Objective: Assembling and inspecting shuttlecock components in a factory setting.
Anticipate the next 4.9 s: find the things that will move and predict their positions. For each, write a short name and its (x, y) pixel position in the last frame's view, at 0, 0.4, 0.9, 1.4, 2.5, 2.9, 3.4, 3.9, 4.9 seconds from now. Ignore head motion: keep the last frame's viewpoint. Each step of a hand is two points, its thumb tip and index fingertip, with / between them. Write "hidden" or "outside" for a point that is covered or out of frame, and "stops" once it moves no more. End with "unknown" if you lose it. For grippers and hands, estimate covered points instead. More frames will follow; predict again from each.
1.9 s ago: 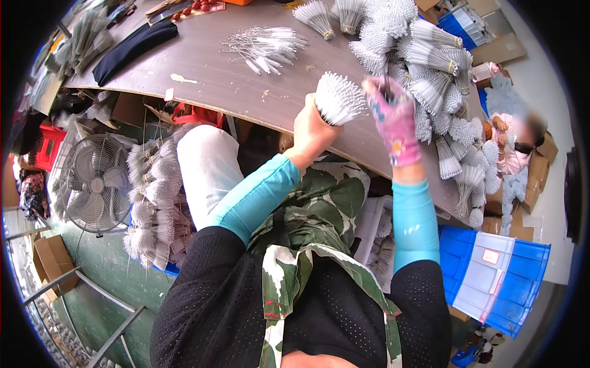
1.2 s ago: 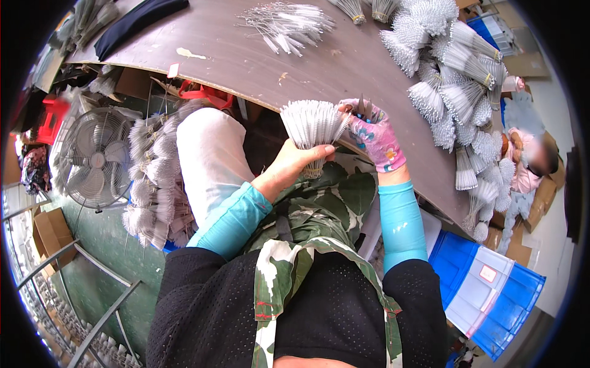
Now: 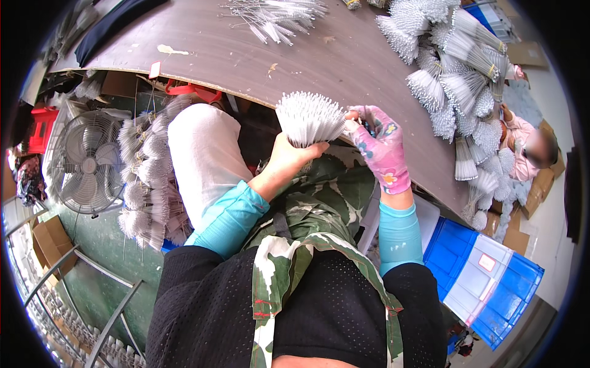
bundle of white wire brushes: (310, 121) (288, 123) (289, 127) (311, 132) (327, 147) (325, 145) (325, 142) (324, 147) (317, 148)
small blue-handled snips: (366, 125) (418, 76) (347, 42) (341, 83) (377, 151) (371, 150) (384, 141) (354, 151) (367, 161)
left hand: (324, 148)/(322, 136) (308, 145)/(301, 127) (304, 146)/(299, 126) (321, 153)/(316, 128) (328, 159)/(322, 136) (330, 163)/(331, 143) (328, 164)/(331, 140) (331, 166)/(317, 133) (320, 153)/(321, 139)
right hand: (351, 120)/(349, 114) (418, 43)/(414, 40) (338, 18)/(326, 18) (330, 80)/(317, 87) (361, 150)/(360, 152) (359, 150)/(362, 147) (369, 142)/(370, 125) (320, 167)/(352, 136) (371, 151)/(359, 167)

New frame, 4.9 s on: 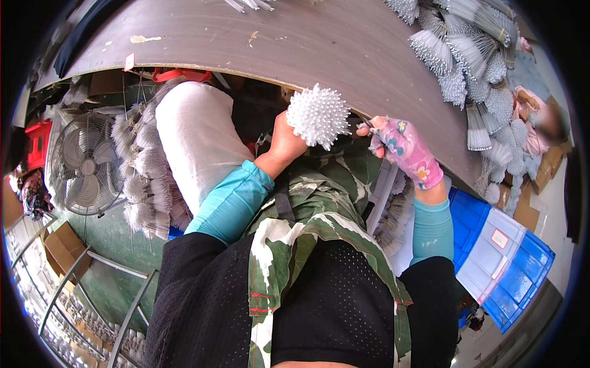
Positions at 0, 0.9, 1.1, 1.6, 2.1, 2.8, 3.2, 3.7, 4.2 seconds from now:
bundle of white wire brushes: (317, 118) (318, 118) (319, 116) (321, 114) (324, 115) stops
small blue-handled snips: (372, 130) (365, 129) (367, 137) (352, 141) (351, 145) (365, 138) (363, 144) (382, 136) (384, 145)
right hand: (375, 118)/(363, 136) (367, 121)/(368, 141) (369, 129)/(371, 149) (355, 141)/(364, 148) (353, 145)/(370, 148) (348, 153)/(355, 137) (348, 147)/(352, 133) (360, 135)/(362, 126) (362, 143)/(365, 133)

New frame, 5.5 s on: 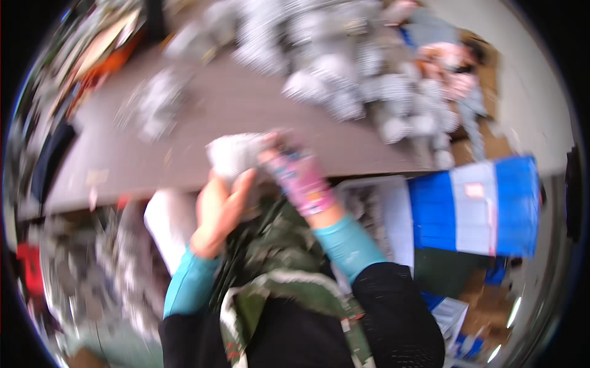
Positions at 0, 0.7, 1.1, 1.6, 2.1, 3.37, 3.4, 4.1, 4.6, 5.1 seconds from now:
bundle of white wire brushes: (234, 158) (225, 164) (223, 167) (217, 169) (221, 171) (219, 181) (220, 181) (227, 183) (237, 197) (240, 197)
small blue-handled snips: hidden (237, 127) (241, 127) (246, 128) (248, 129) (250, 170) (251, 172) (277, 173) (275, 183) (280, 186)
left hand: (256, 170)/(248, 160) (209, 134)/(211, 119) (209, 137)/(212, 128) (213, 137)/(219, 131) (220, 133)/(220, 134) (249, 195)/(240, 188) (249, 196)/(239, 187) (249, 199)/(240, 187) stops
right hand: (273, 151)/(274, 140) (223, 129)/(225, 125) (223, 142)/(222, 135) (225, 140)/(232, 130) (224, 142)/(232, 133) (232, 177)/(237, 173) (235, 179)/(240, 176) (262, 189)/(255, 164) (264, 192)/(255, 176) (275, 175)/(273, 195)

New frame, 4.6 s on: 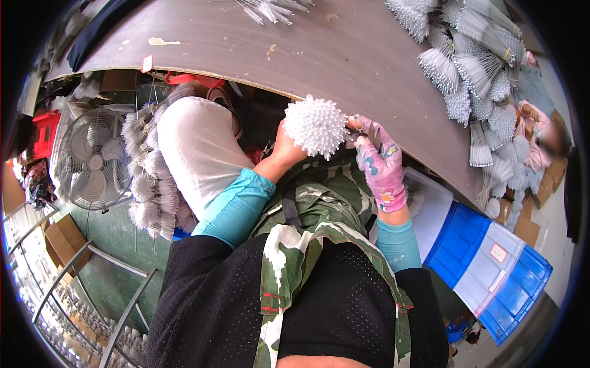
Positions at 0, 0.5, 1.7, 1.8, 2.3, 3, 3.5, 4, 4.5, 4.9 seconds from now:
bundle of white wire brushes: (315, 127) (319, 129) (323, 125) (323, 125) stops
small blue-handled snips: (374, 137) (381, 145) (352, 152) (352, 152) (350, 153) stops
right hand: (359, 140)/(357, 119) (385, 133)/(366, 147) (357, 151)/(361, 162) (356, 150)/(361, 162) (353, 154)/(355, 156) (348, 156)/(359, 155) (353, 156)/(358, 152) (354, 155)/(360, 151) (352, 157)/(357, 151) (350, 154)/(360, 155)

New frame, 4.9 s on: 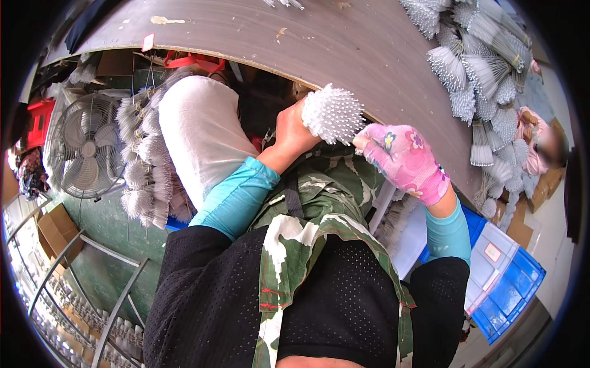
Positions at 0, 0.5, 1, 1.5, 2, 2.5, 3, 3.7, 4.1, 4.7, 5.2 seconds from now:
small blue-handled snips: (356, 139) (334, 151) (329, 150) (330, 153) (320, 158) (386, 142) (360, 134) (365, 141) (357, 143) (358, 142) (347, 152)
left hand: (332, 122)/(324, 101) (334, 124)/(325, 100) (332, 124)/(323, 103) (333, 123)/(323, 102) (333, 124)/(323, 102) (337, 128)/(336, 109) (336, 125)/(337, 109) (324, 125)/(328, 112) (327, 125)/(329, 110) stops
right hand: (359, 144)/(367, 145) (338, 151)/(326, 163) (336, 147)/(323, 157) (339, 148)/(323, 163) (331, 154)/(317, 168) (357, 156)/(378, 120) (319, 144)/(362, 110) (378, 141)/(361, 141) (364, 141)/(355, 151) (364, 140)/(357, 150) (355, 151)/(347, 163)

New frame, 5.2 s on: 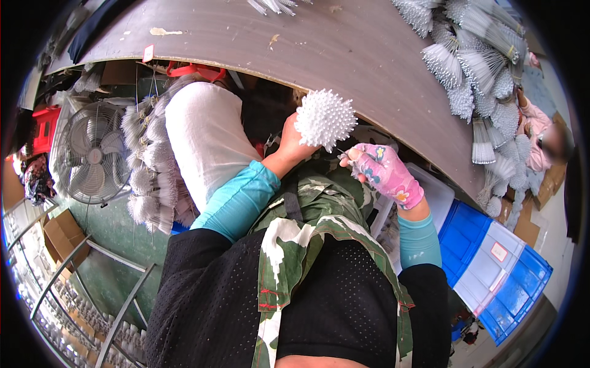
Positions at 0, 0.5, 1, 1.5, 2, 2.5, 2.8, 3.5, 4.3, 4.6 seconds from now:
bundle of white wire brushes: (324, 120) (324, 120) (324, 118) (322, 114) (325, 108) (321, 111) (326, 119) (324, 116) (316, 110) (327, 110)
small blue-handled snips: (345, 155) (356, 146) (383, 129) (366, 103) (375, 102) (384, 105) (393, 108) (389, 114) (377, 99) (380, 87)
left hand: (329, 129)/(329, 111) (325, 128)/(326, 113) (332, 130)/(336, 113) (338, 147)/(337, 114) (339, 144)/(339, 113) (331, 131)/(334, 113) (324, 131)/(340, 111) (335, 129)/(341, 108) (336, 128)/(337, 104) (334, 126)/(343, 100)
right hand: (352, 153)/(346, 165) (363, 145)/(354, 156) (369, 134)/(368, 118) (355, 118)/(353, 84) (354, 114)/(357, 90) (362, 110)/(368, 99) (377, 110)/(374, 97) (363, 112)/(365, 102) (350, 111)/(350, 99) (360, 96)/(359, 81)

